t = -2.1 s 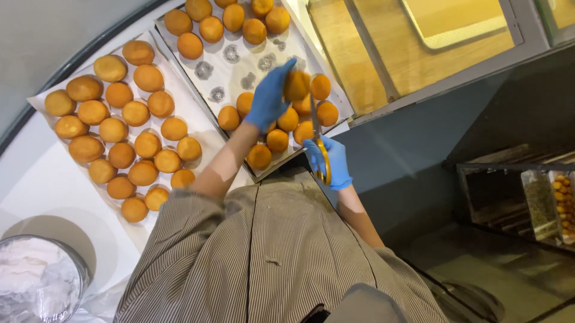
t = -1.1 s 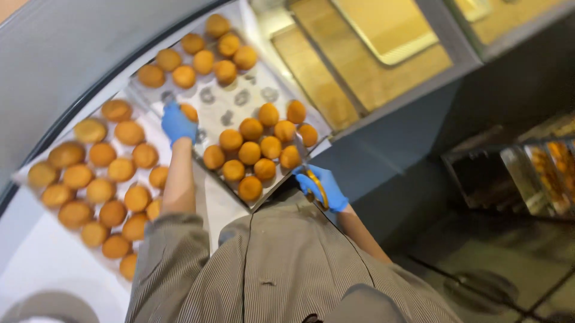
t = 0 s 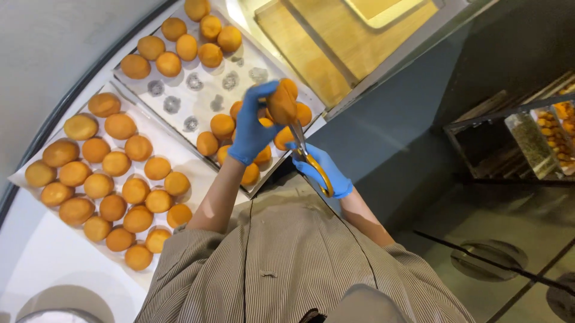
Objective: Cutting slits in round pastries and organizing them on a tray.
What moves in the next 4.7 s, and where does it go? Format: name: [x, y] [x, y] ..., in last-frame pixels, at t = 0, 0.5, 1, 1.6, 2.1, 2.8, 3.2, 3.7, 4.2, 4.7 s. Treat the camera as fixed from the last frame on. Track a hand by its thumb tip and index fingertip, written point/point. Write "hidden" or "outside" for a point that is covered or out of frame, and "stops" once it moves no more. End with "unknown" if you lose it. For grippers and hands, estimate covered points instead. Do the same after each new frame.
gold-handled scissors: [305, 156] [304, 149] [306, 151] [312, 144] [302, 142] [298, 147] [296, 141] [288, 146] [298, 146] [315, 157]
round golden pastry: [280, 104] [287, 111] [203, 123] [185, 124] stops
round golden pastry: [168, 64] [168, 64] [168, 64] [187, 56] [208, 73] [268, 93] [271, 100] [251, 96] [223, 96] [206, 106]
left hand: [289, 120]/[272, 90] [284, 126]/[264, 86] [210, 131]/[200, 115] [196, 66]/[186, 48] [218, 86]/[197, 64] [278, 110]/[264, 74] [281, 120]/[266, 84] [251, 110]/[245, 75] [227, 104]/[223, 83] [221, 68]/[211, 60]
right hand: [295, 165]/[288, 148] [290, 154]/[288, 145] [295, 156]/[294, 158] [305, 148]/[304, 153] [292, 149]/[289, 143] [288, 158]/[279, 137] [280, 152]/[283, 146] [278, 150]/[278, 153] [287, 154]/[291, 157] [304, 161]/[305, 158]

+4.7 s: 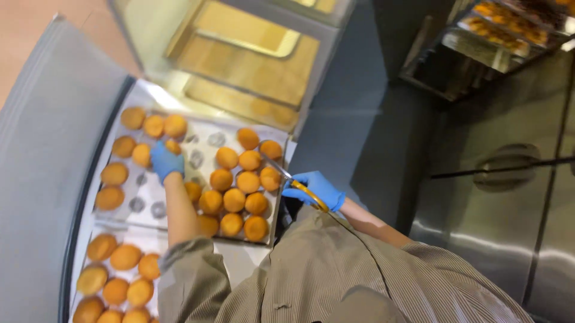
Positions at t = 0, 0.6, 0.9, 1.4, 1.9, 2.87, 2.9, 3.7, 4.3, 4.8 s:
gold-handled scissors: [293, 182] [287, 191] [271, 191] [265, 179] [247, 191] [267, 172] [268, 172] [262, 190] [253, 181] [265, 167]
round golden pastry: [172, 147] [208, 153] [185, 176] [208, 174] [184, 183] [172, 167] stops
round golden pastry: [175, 126] [175, 126] [175, 126] [175, 126] [175, 126] [170, 125] [168, 122] [215, 174] [209, 163] [205, 135]
left hand: [179, 147]/[167, 144] [236, 159]/[202, 135] [224, 168]/[182, 148] [239, 174]/[207, 155] [205, 179]/[176, 164] [180, 125]/[164, 113] [185, 128]/[161, 113] [237, 182]/[205, 165] [217, 172]/[197, 150] [210, 128]/[205, 114]
right hand: [285, 192]/[285, 188] [274, 205]/[267, 194] [267, 206]/[255, 196] [259, 196]/[262, 191] [242, 205]/[243, 197] [260, 185]/[261, 181] [261, 185]/[262, 181] [254, 200]/[241, 191] [245, 192]/[247, 194] [258, 176]/[261, 178]

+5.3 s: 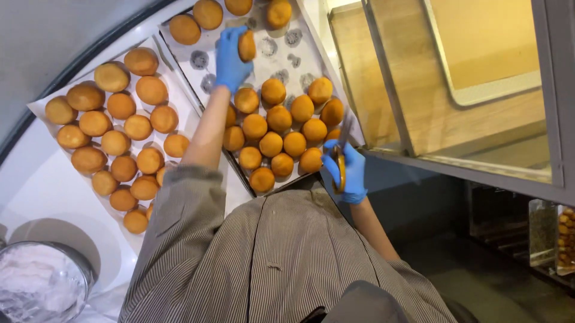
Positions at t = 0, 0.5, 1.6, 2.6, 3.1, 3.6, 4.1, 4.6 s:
gold-handled scissors: [341, 153] [306, 167] [303, 154] [318, 129] [321, 150] [319, 157] [302, 168] [296, 159]
round golden pastry: [245, 46] [276, 102] [275, 91] [293, 70] stops
round golden pastry: [279, 13] [279, 13] [279, 13] [265, 27] [295, 77] [299, 122] [273, 123] [270, 122]
left hand: [250, 58]/[245, 29] [291, 120]/[272, 84] [264, 101]/[276, 76] [265, 41]/[259, 16] [294, 99]/[292, 61] [311, 140]/[295, 104] [278, 130]/[264, 89] [274, 129]/[272, 111]
right hand: [326, 159]/[330, 148] [293, 176]/[291, 161] [289, 159]/[294, 161] [309, 137]/[307, 125] [309, 161]/[304, 136] [304, 167]/[302, 158] [289, 178]/[289, 164] [280, 166]/[286, 160]

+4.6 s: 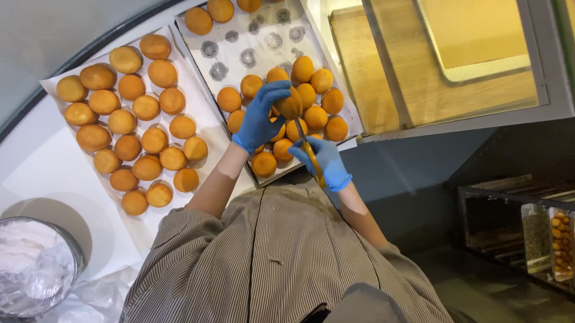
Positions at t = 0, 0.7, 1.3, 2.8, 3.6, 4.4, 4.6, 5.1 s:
gold-handled scissors: [306, 146] [326, 140] [321, 141] [304, 144] [312, 130] [305, 146] [300, 149] [292, 147]
round golden pastry: [287, 103] [312, 42] [304, 39] stops
round golden pastry: [199, 21] [199, 21] [228, 49] [255, 81] hidden [215, 69] stops
round golden pastry: [220, 9] [220, 9] [220, 9] [220, 9] [233, 11] [289, 107] [278, 105] [274, 109]
left hand: [287, 115]/[288, 95] [301, 40]/[308, 28] [236, 58]/[219, 37] [251, 89]/[260, 64] [247, 26]/outside [299, 128]/[287, 89] [284, 118]/[275, 85] [270, 116]/[276, 94]
right hand: [291, 152]/[296, 147] [314, 145]/[318, 147] [311, 145]/[311, 141] [293, 149]/[298, 156] [305, 133]/[299, 128] [292, 156]/[290, 144] [291, 160]/[288, 150] [280, 154]/[280, 151]

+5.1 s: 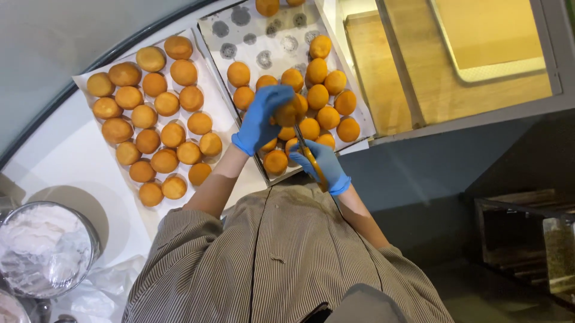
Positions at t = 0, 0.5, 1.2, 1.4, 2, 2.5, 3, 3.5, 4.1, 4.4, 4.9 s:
gold-handled scissors: [305, 148] [325, 135] [328, 128] [323, 144] [318, 155] [318, 145] [333, 124] [335, 123] [316, 162] [319, 164] [316, 153]
round golden pastry: [288, 109] [251, 63] stops
round golden pastry: [267, 5] [267, 5] [290, 39] [298, 73] [300, 110] [298, 102] [272, 56] stops
round golden pastry: [295, 2] [295, 2] [295, 2] [295, 2] [295, 2] [295, 2] outside [277, 2] [291, 97] [304, 127] [294, 114]
left hand: [284, 116]/[291, 95] [270, 38]/[264, 18] [302, 60]/[285, 22] [307, 94]/[293, 53] [304, 121]/[298, 93] [283, 107]/[303, 88] outside [286, 21]/outside [300, 115]/[285, 75] [310, 143]/[296, 107] [286, 123]/[291, 97]
right hand: [292, 155]/[293, 151] [312, 140]/[314, 143] [318, 135]/[313, 120] [311, 153]/[304, 135] [308, 164]/[303, 154] [303, 149]/[309, 154] [324, 129]/[324, 130] [323, 128]/[324, 125] [302, 170]/[300, 151] [304, 170]/[306, 153] [302, 160]/[304, 161]

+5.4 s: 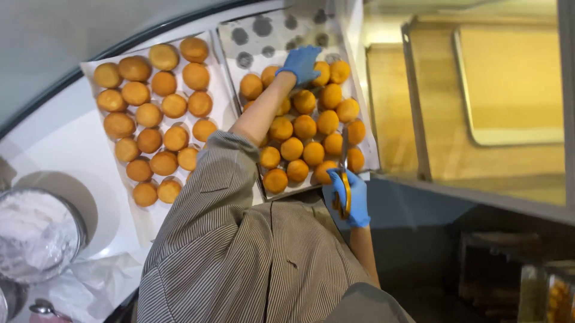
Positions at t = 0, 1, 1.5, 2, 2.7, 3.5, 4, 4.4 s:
gold-handled scissors: [344, 174] [318, 186] [316, 184] [328, 173] [320, 178] [309, 181] [325, 175] [336, 183]
round golden pastry: [194, 49] [300, 117] [305, 142] [308, 95] [290, 92] stops
round golden pastry: [196, 76] [196, 76] [196, 76] [196, 76] [251, 98] [296, 138] [315, 108] [315, 104]
left hand: [316, 71]/[316, 50] [305, 132]/[296, 100] [307, 150]/[300, 117] [297, 101]/[313, 78] [265, 117]/[245, 83] [300, 153]/[291, 119] [302, 118]/[317, 99] [203, 110]/[202, 95]
right hand: [331, 175]/[328, 175] [304, 195]/[302, 173] [305, 188]/[302, 182] [318, 175]/[318, 176] [312, 181]/[307, 173] [298, 185]/[295, 175] [313, 177]/[312, 178] [326, 182]/[324, 186]

